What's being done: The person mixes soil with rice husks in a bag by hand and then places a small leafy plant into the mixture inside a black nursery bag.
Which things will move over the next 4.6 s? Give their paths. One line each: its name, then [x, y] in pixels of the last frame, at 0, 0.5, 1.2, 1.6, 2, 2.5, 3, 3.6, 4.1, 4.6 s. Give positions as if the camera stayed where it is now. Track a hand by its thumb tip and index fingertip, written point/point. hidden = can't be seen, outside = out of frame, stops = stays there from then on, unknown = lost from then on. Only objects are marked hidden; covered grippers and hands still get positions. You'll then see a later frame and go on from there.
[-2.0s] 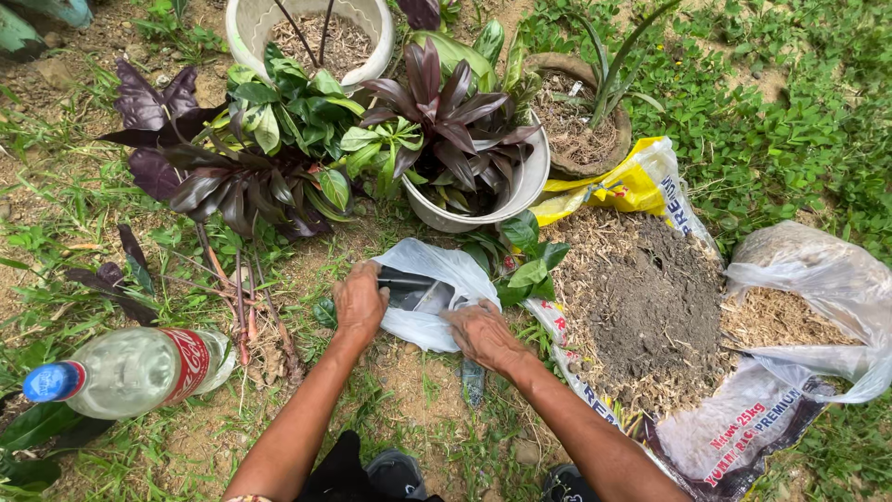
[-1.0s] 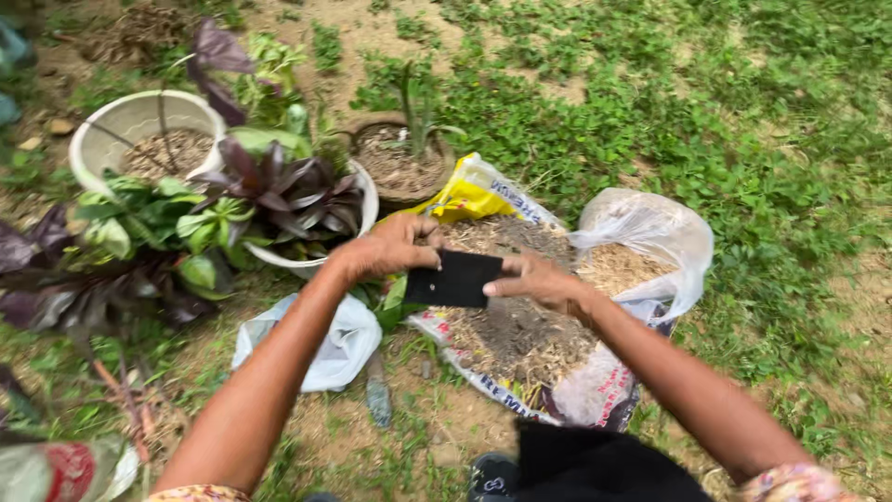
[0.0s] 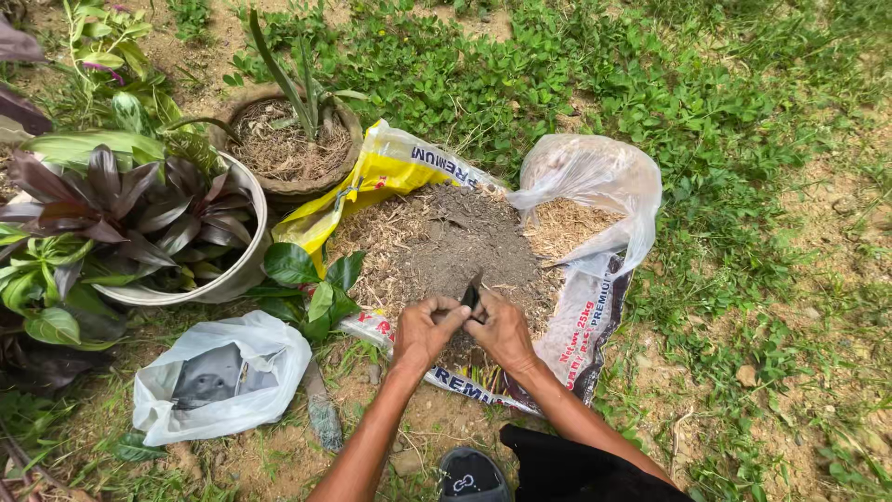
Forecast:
black plastic nursery bag: [467, 298] [469, 309] [456, 313] [477, 308] [465, 290] [456, 291] [464, 282] [460, 295] [459, 299] [453, 299]
left hand: [461, 310]/[456, 310] [461, 315]/[460, 313] [438, 306]/[434, 309] [463, 312]/[459, 311] [424, 282]/[425, 261] [412, 271]/[414, 271] [452, 289]/[438, 277] [435, 297]/[428, 275] [438, 289]/[434, 282] [443, 297]/[418, 258]
right hand: [466, 318]/[481, 317] [464, 321]/[490, 323] [480, 311]/[490, 316] [480, 307]/[486, 287] [500, 298]/[502, 271] [501, 301]/[475, 286] [475, 276]/[485, 271] [487, 301]/[469, 286] [475, 324]/[459, 278] [470, 299]/[460, 274]

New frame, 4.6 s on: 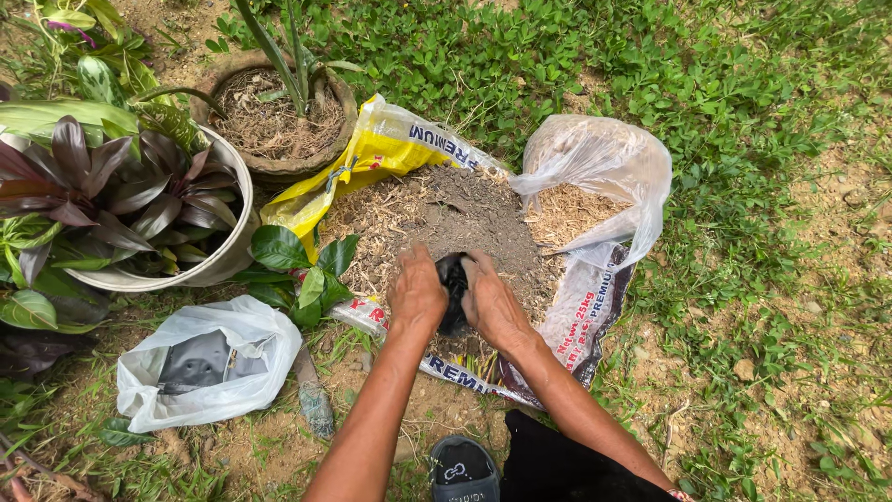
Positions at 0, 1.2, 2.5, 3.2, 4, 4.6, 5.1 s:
black plastic nursery bag: [453, 291] [444, 286] [447, 299] [450, 281] [437, 269] [435, 281] [431, 281]
left hand: [442, 289]/[417, 247] [416, 289]/[406, 270] [422, 284]/[418, 269] [429, 276]/[445, 267] [442, 290]/[450, 290] [455, 287]/[451, 287] [448, 301]/[448, 297]
right hand: [471, 293]/[461, 266] [466, 315]/[459, 266] [482, 315]/[453, 290] [478, 287]/[461, 263] [469, 290]/[457, 247] [473, 304]/[457, 258] [467, 304]/[447, 257]

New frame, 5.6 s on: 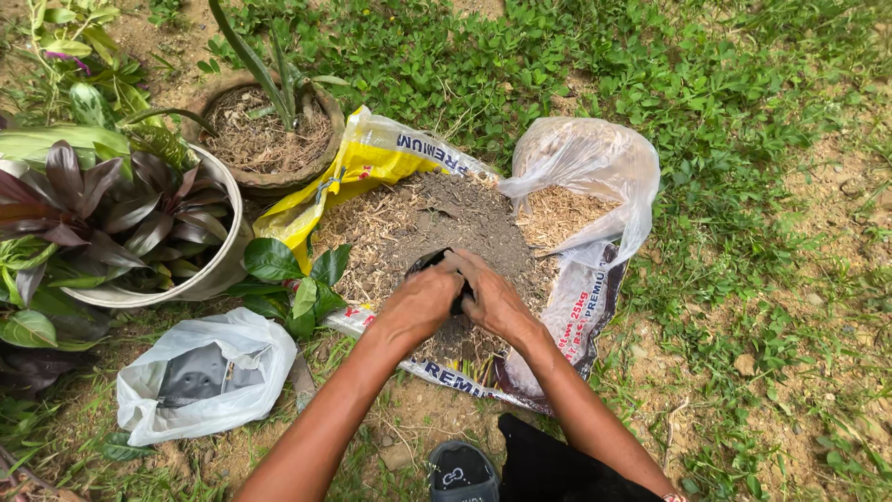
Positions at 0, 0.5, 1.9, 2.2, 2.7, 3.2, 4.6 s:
black plastic nursery bag: [436, 273] [431, 275] [440, 283] [449, 281] [465, 280] [473, 261] [455, 267]
left hand: [439, 297]/[448, 297] [410, 310]/[419, 304] [422, 326]/[426, 323] [408, 318]/[430, 312] [433, 294]/[430, 275] [440, 270]/[439, 258] [433, 265]/[427, 242]
right hand: [467, 300]/[443, 260] [444, 300]/[429, 278] [453, 312]/[454, 310] [457, 297]/[445, 297] [453, 314]/[466, 308] [469, 299]/[469, 299] [457, 271]/[461, 262]

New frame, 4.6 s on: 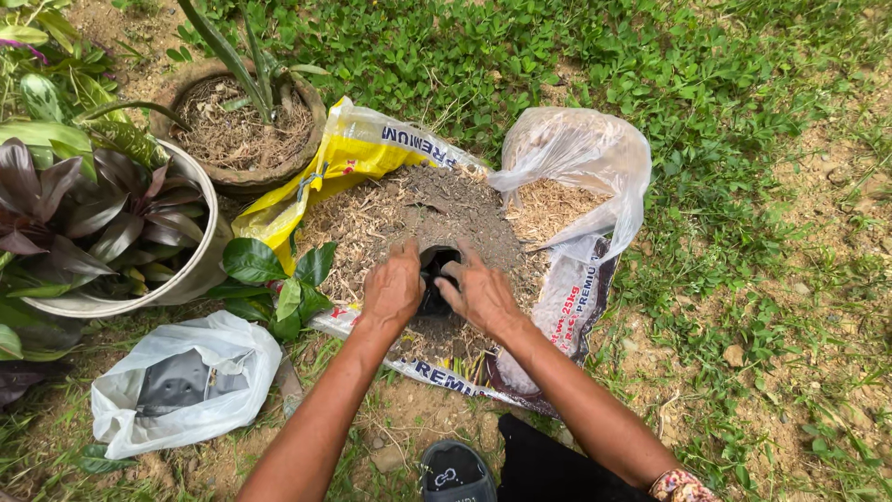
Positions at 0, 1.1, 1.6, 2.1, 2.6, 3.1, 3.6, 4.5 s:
black plastic nursery bag: [439, 279] [511, 240] [515, 236] [484, 253] [483, 275] [484, 277] [485, 289] [506, 266]
left hand: [416, 278]/[409, 253] [466, 276]/[445, 229] [451, 266]/[438, 244] [415, 228]/[409, 219] [482, 233]/[462, 223] [477, 242]/[482, 255] [446, 251]/[457, 240] [459, 262]/[459, 254]
right hand: [441, 284]/[445, 273] [536, 254]/[529, 224] [534, 251]/[528, 226] [506, 268]/[502, 236] [485, 300]/[484, 241] [474, 297]/[489, 250] [492, 310]/[509, 262] [526, 281]/[518, 250]

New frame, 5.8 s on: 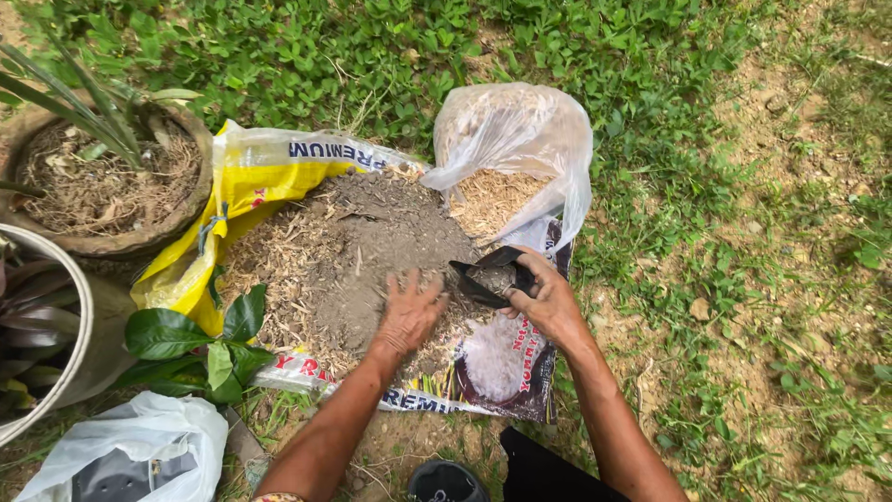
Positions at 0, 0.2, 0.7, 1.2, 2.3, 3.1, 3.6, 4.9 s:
black plastic nursery bag: [492, 279] [476, 298] [457, 336] [457, 330] [457, 321] [453, 330] [458, 329] [465, 330]
left hand: [429, 309]/[446, 294] [423, 296]/[428, 283] [402, 294]/[412, 281] [376, 254]/[368, 239] [434, 292]/[457, 293] [427, 349]/[418, 354] [420, 339]/[426, 340] [438, 339]/[444, 332]
right hand: [509, 294]/[508, 255] [494, 316]/[488, 270] [480, 358]/[460, 320] [464, 346]/[452, 297] [453, 354]/[463, 294] [470, 349]/[465, 313] [495, 353]/[473, 318] [482, 350]/[478, 305]

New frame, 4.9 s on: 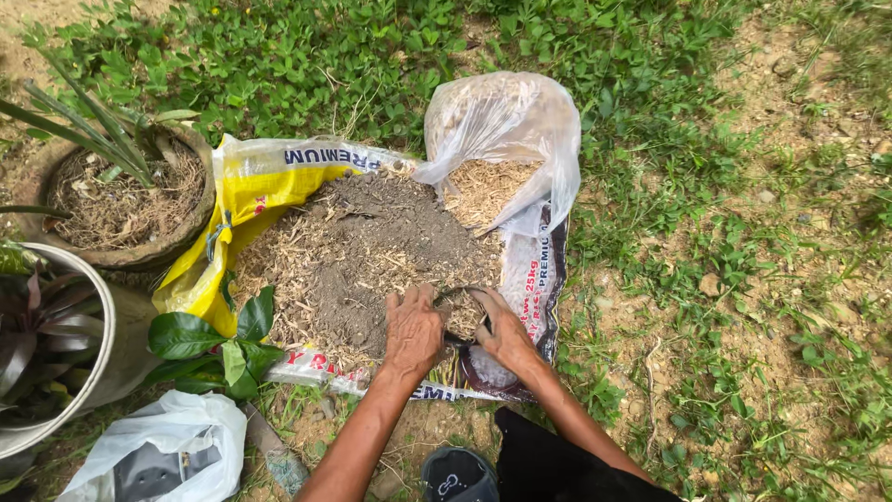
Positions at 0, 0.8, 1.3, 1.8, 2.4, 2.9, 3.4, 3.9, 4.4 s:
left hand: [434, 325]/[441, 318] [445, 310]/[443, 314] [437, 296]/[431, 281] [432, 322]/[431, 326] [432, 328]/[433, 339] [390, 322]/[370, 292] [380, 302]/[377, 282] [373, 269]/[375, 269] [469, 290]/[471, 291]
right hand: [480, 333]/[473, 290] [476, 315]/[460, 292] [494, 306]/[500, 277] [492, 310]/[502, 319] [471, 321]/[489, 287] [488, 314]/[501, 282] [487, 323]/[486, 308] [471, 361]/[458, 339] [471, 360]/[457, 346]

